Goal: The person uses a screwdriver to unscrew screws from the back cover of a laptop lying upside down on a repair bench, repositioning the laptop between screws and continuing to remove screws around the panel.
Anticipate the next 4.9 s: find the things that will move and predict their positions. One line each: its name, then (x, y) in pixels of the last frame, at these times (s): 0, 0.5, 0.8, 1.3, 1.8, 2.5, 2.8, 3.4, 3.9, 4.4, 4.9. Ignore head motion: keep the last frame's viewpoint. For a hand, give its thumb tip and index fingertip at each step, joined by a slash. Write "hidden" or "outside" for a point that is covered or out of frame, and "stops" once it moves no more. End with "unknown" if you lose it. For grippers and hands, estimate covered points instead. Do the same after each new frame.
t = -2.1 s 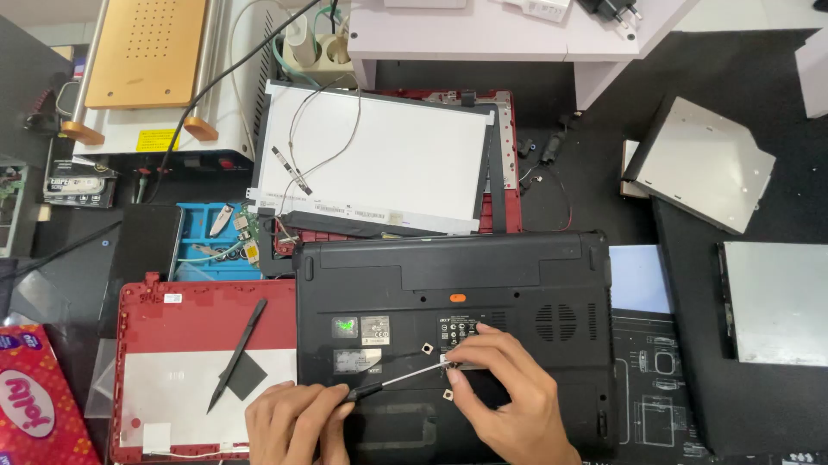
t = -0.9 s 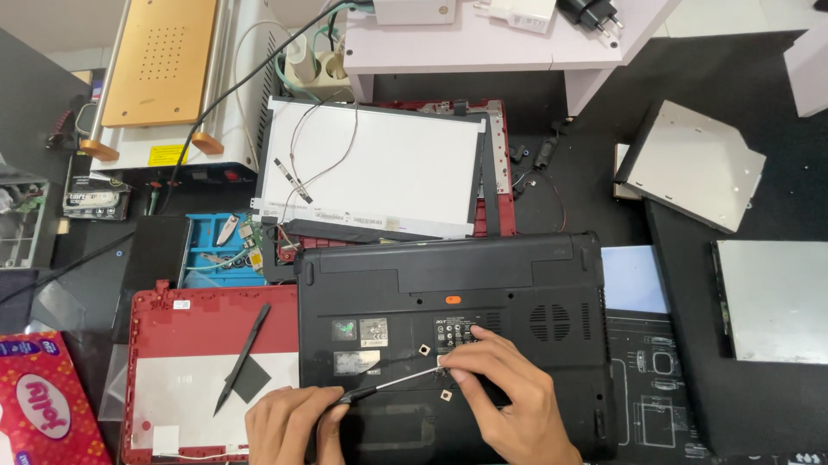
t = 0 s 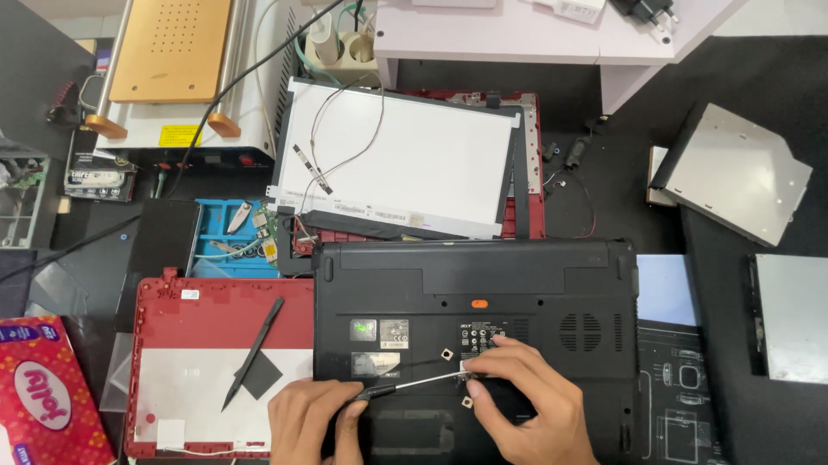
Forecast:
black-handled screwdriver: (399, 386) (403, 379) (401, 380) (402, 381) (401, 377) (405, 373) (400, 377) (401, 385) (420, 376) (522, 349) hidden
black laptop: (476, 353) (476, 353) (476, 353) (476, 353) (476, 353) (476, 353) (476, 353) (476, 353) (476, 353) (481, 364) (485, 375)
left hand: (362, 398)/(352, 387) (365, 393)/(360, 382) (365, 392)/(359, 384) (366, 393)/(360, 388) (366, 391)/(363, 384) (368, 388)/(367, 382) (359, 386)/(359, 382) (362, 393)/(356, 386) (371, 399)/(365, 381) (493, 381)/(502, 349) (584, 384)/(537, 345)
right hand: (474, 386)/(475, 365) (472, 379)/(472, 366) (472, 376)/(474, 362) (473, 376)/(476, 364) (469, 378)/(471, 361) (499, 368)/(494, 363) (514, 358)/(507, 349) (512, 359)/(503, 351) (524, 376)/(533, 313) (558, 294)/(569, 243) (570, 282)/(574, 245)

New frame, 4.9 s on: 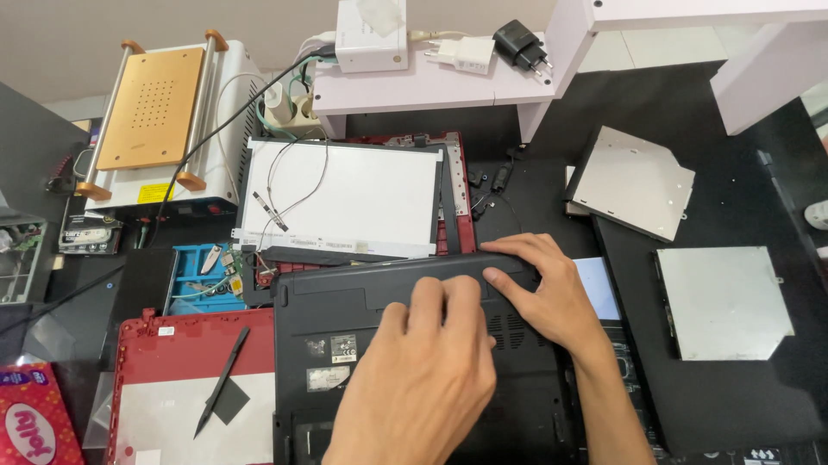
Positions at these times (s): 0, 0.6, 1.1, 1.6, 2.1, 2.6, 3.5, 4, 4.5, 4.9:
black-handled screwdriver: hidden hidden hidden hidden hidden hidden (419, 298) (385, 307) (396, 312) (394, 319)
black laptop: (420, 362) (421, 361) (423, 362) (420, 362) (415, 360) (416, 363) (423, 340) stops
left hand: (477, 342)/(441, 317) (472, 343)/(465, 316) (457, 335)/(442, 316) (496, 350)/(485, 324) (453, 337)/(437, 320) (461, 336)/(453, 315) (377, 315)/(371, 290) (347, 325)/(339, 303) (356, 328)/(349, 309) (355, 322)/(353, 323)
right hand: (487, 276)/(488, 246) (509, 250)/(511, 257) (505, 252)/(510, 259) (517, 250)/(514, 268) (522, 242)/(518, 272) (527, 246)/(519, 264) (503, 295)/(500, 276) (482, 312)/(475, 291) (480, 315)/(478, 303) (488, 303)/(479, 294)

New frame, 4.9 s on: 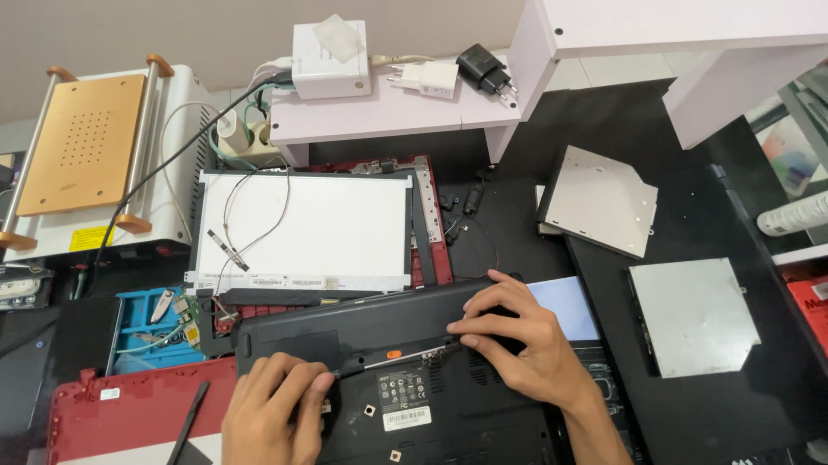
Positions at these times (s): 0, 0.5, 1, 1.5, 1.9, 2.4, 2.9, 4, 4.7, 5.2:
black-handled screwdriver: (366, 367) (377, 363) (379, 364) (383, 365) (383, 364) (378, 364) (383, 372) stops
left hand: (323, 375)/(321, 376) (341, 368)/(337, 372) (342, 366)/(339, 381) (345, 365)/(342, 380) (343, 366)/(340, 385) (334, 366)/(336, 388) (342, 371)/(339, 390) (343, 369)/(341, 393) (343, 371)/(340, 391) (341, 372)/(340, 382)
right hand: (465, 341)/(455, 334) (454, 354)/(439, 341) (445, 370)/(438, 345) (444, 367)/(438, 358) (453, 347)/(445, 339) (452, 356)/(451, 337) (453, 357)/(451, 340) (449, 360)/(440, 344) (455, 349)/(443, 339) (449, 360)/(446, 342)

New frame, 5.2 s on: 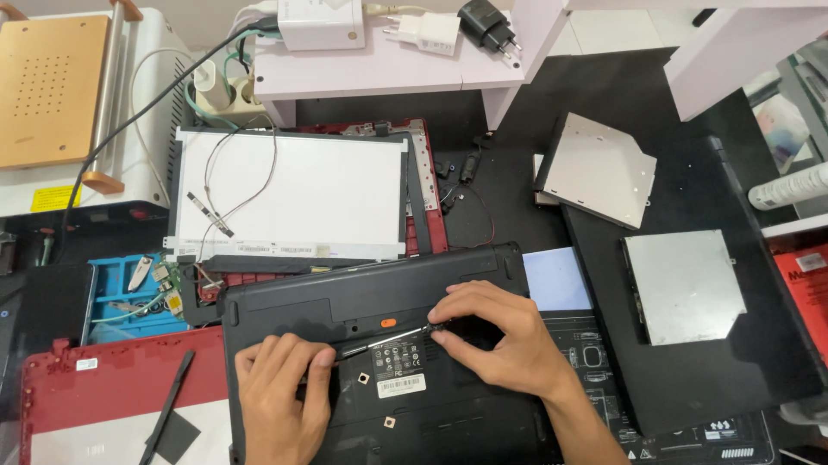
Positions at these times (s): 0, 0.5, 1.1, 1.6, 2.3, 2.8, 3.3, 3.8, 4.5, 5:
left hand: (327, 348)/(326, 357) (334, 352)/(327, 348) (333, 353)/(326, 348) (331, 352)/(323, 349) (325, 350)/(319, 350) (318, 351)/(313, 351) (323, 352)/(313, 345) (326, 352)/(318, 346) stops
right hand: (438, 335)/(436, 317) (440, 330)/(435, 315) (445, 326)/(435, 315) (445, 327)/(436, 316) (438, 333)/(434, 311) (444, 318)/(441, 306) (440, 330)/(440, 308) (433, 338)/(430, 310) (427, 342)/(426, 327) (442, 324)/(431, 311)

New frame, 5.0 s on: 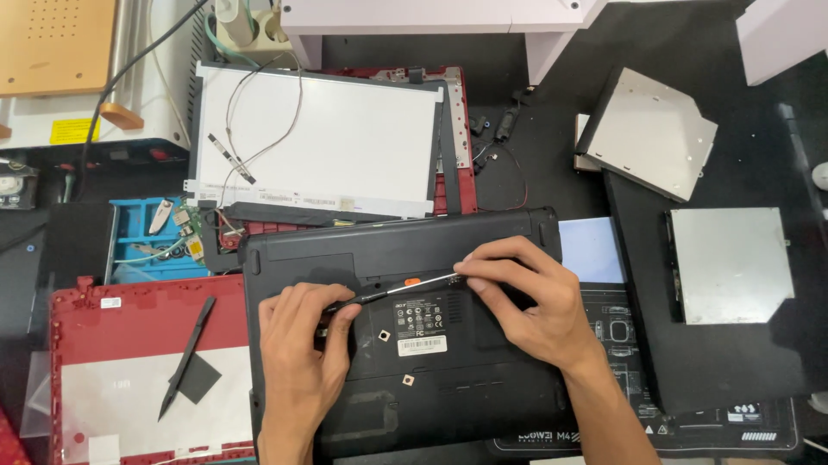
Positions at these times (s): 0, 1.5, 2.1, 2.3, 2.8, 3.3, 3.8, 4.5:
black-handled screwdriver: (389, 292) (380, 289) (382, 285) (380, 287) (378, 298) (374, 294) (374, 290) (372, 284)
left hand: (356, 305)/(346, 297) (339, 298)/(339, 299) (350, 298)/(338, 291) (349, 300)/(342, 291) (345, 307)/(340, 302) (343, 304)/(338, 301) (342, 302)/(339, 299) (340, 296)/(336, 300)
right hand: (473, 281)/(464, 267) (486, 262)/(484, 247) (486, 261)/(481, 247) (481, 264)/(473, 245) (531, 229)/(542, 193) (527, 220)/(525, 222) (552, 200)/(538, 232) (529, 203)/(518, 235)

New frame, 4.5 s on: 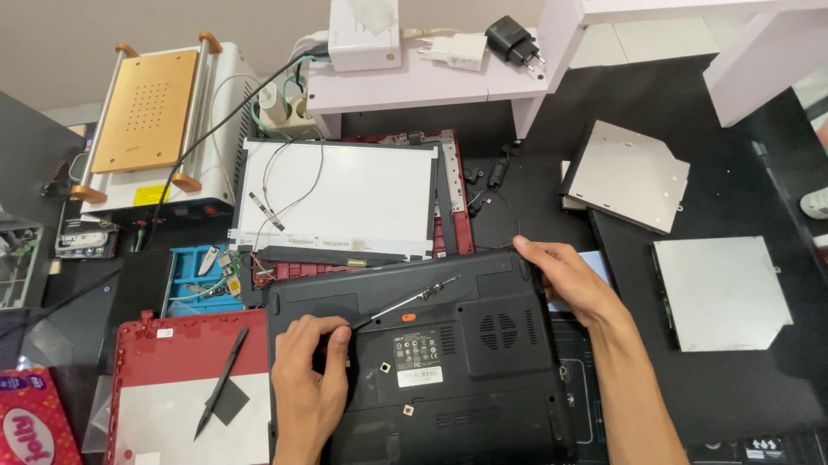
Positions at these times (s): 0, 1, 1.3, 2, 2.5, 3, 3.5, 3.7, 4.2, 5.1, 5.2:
right hand: (519, 242)/(515, 273) (474, 298)/(463, 284) (470, 287)/(461, 277) (446, 313)/(439, 295) (445, 306)/(439, 290) (448, 305)/(442, 288) (452, 299)/(443, 287) (451, 301)/(445, 287) (450, 300)/(448, 286) (442, 316)/(443, 292) (442, 316)/(445, 292)

